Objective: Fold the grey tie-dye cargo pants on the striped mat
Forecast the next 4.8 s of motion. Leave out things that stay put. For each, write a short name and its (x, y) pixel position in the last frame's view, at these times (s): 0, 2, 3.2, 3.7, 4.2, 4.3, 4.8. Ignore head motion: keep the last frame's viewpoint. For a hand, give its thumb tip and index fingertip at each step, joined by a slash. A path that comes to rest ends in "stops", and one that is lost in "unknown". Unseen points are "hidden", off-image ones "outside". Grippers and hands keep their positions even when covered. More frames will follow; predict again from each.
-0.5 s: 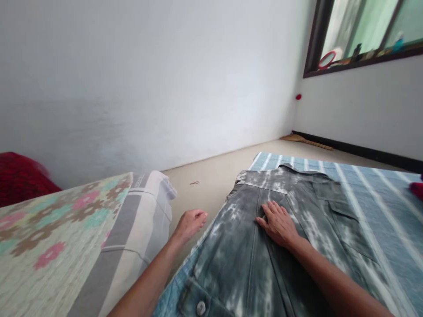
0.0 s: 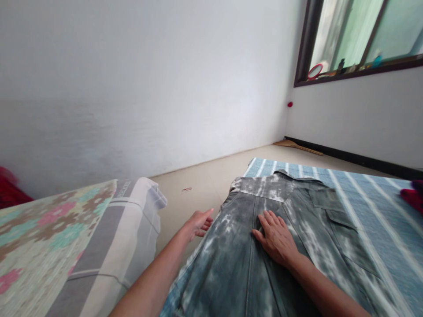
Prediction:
grey tie-dye garment: (274, 248) (293, 239) (310, 260) (306, 259) (319, 270) (319, 270) (335, 281)
left hand: (216, 208)/(214, 223) (295, 241)/(291, 233) unknown
right hand: (254, 231)/(258, 217) (312, 199)/(312, 194) (342, 165)/(330, 164) (383, 233)/(387, 234) (372, 239)/(373, 239) (370, 242)/(368, 241) outside

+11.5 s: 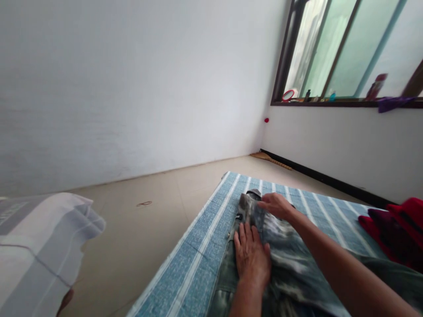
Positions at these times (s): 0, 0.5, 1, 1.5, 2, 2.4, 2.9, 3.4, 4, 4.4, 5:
left hand: (266, 244)/(254, 227) (264, 244)/(253, 226) (263, 243)/(254, 226) (262, 242)/(254, 225) (261, 240)/(253, 224) (261, 239)/(253, 223) (260, 237)/(252, 223) (264, 235)/(253, 220) (266, 220)/(260, 220) (266, 214)/(266, 213) (265, 214)/(265, 206)
right hand: (260, 202)/(265, 207) (242, 198)/(244, 197) (243, 197)/(248, 197) (257, 203)/(264, 209) (262, 208)/(262, 207) (237, 211)/(239, 205) (264, 214)/(263, 211) outside outside (420, 302)/outside (414, 296)/outside

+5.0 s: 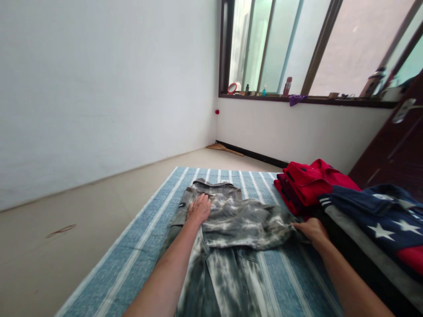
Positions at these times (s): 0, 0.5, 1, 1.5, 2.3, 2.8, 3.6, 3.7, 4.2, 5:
grey tie-dye garment: (218, 245) (217, 247) hidden hidden (218, 256) (215, 257) (217, 262) (215, 264) (216, 274) (217, 278)
left hand: (207, 203)/(208, 196) (209, 203)/(210, 197) (215, 202)/(211, 199) (216, 204)/(213, 200) (224, 213)/(219, 204) (225, 214)/(220, 205) (219, 211)/(218, 207) (211, 215)/(213, 211) (207, 273)/(201, 280) (198, 288)/(208, 274)
right hand: (291, 223)/(300, 230) (330, 206)/(330, 194) unknown

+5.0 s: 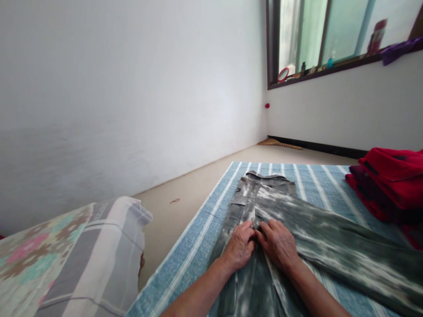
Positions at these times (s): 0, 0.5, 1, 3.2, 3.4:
left hand: (251, 245)/(259, 239) (252, 251)/(260, 241) (242, 256)/(240, 233) unknown

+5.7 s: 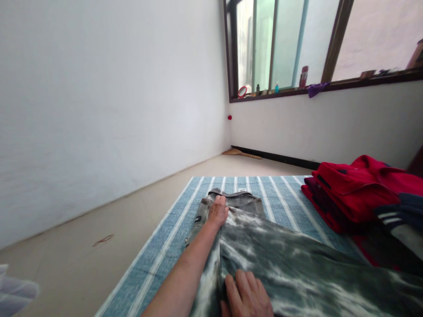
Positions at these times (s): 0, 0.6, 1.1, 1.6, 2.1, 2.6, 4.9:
grey tie-dye garment: (235, 273) (234, 278) (233, 278) (233, 278) (233, 278) (233, 278) outside
left hand: (226, 208)/(227, 202) (230, 221)/(230, 213) (234, 221)/(235, 213) (242, 224)/(239, 213) (241, 223)/(238, 212) (241, 222)/(239, 211) (237, 211)/(242, 214)
right hand: (224, 293)/(224, 280) (230, 295)/(224, 287) (229, 300)/(225, 286) (231, 302)/(226, 282) (237, 296)/(238, 291) (361, 263)/(355, 259) (247, 271)/(253, 266)

